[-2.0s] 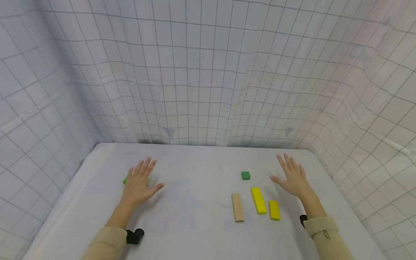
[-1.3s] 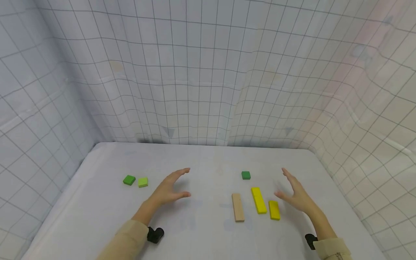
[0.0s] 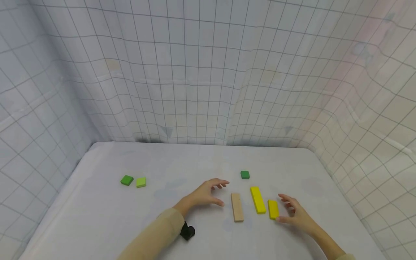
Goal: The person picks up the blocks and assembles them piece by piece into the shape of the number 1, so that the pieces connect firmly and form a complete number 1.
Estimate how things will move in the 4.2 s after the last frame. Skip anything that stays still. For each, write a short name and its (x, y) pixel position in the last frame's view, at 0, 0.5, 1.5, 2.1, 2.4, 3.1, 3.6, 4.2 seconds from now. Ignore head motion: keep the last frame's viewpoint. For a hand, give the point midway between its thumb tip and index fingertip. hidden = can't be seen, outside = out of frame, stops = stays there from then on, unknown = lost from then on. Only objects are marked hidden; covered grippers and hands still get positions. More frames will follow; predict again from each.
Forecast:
long natural wood block: (237, 207) (237, 207) (237, 207) (238, 209) (238, 208) (236, 207) (230, 203) (218, 205)
left hand: (220, 193) (226, 196) (229, 200) (227, 201) (226, 201) (224, 202) (217, 200) (203, 203)

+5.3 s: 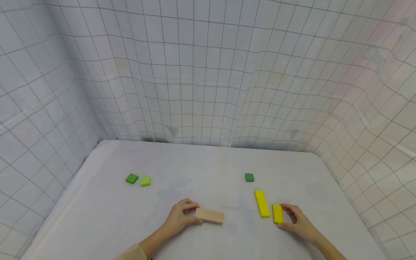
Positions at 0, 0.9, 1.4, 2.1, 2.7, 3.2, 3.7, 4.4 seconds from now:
short yellow block: (278, 214) (278, 214) (277, 214) (278, 214) (272, 200) (254, 190) (238, 190) (222, 194)
right hand: (271, 214) (272, 214) (272, 215) (272, 214) (266, 200) (249, 191) (233, 190) (217, 195)

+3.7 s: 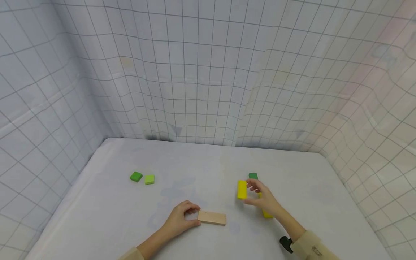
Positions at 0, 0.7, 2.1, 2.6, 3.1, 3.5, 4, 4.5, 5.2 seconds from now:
short yellow block: (242, 190) (226, 194) (218, 202) (217, 202) (214, 203) stops
right hand: (237, 190) (220, 195) (213, 202) (213, 198) (210, 200) (210, 201) (210, 201) (211, 199) (232, 189)

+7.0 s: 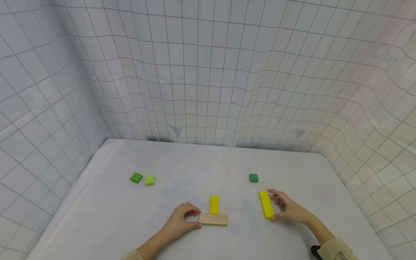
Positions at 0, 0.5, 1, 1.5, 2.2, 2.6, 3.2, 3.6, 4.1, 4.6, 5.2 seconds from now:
long yellow block: (266, 204) (267, 205) (268, 204) (267, 205) (267, 206) (261, 200) (242, 185) (231, 181) (222, 177) (219, 178) (217, 182)
right hand: (263, 203) (262, 203) (262, 203) (262, 203) (261, 204) (256, 198) (238, 185) (226, 181) (217, 176) (214, 177) (212, 182)

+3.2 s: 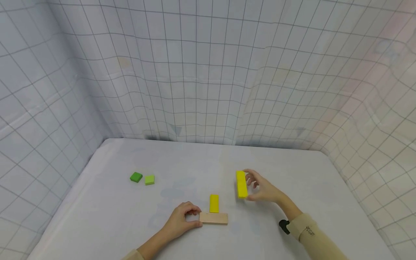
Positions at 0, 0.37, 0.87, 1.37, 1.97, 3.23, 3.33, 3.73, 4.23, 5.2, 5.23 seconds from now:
long yellow block: (242, 184) (230, 180) (221, 175) (218, 176) (216, 181) stops
right hand: (238, 184) (226, 180) (217, 175) (214, 175) (212, 181) (210, 180) (210, 180) (210, 180) (212, 176) (239, 164) (241, 164)

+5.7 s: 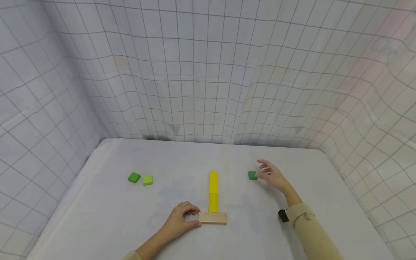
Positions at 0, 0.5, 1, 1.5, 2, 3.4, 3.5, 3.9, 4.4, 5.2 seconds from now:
small dark green square block: (252, 176) (252, 176) (252, 176) (252, 176) (252, 175) (238, 167) (236, 167) (230, 165) (222, 165) (216, 166)
right hand: (250, 167) (249, 173) (248, 175) (248, 175) (248, 175) (234, 167) (232, 167) (226, 165) (218, 164) (211, 166)

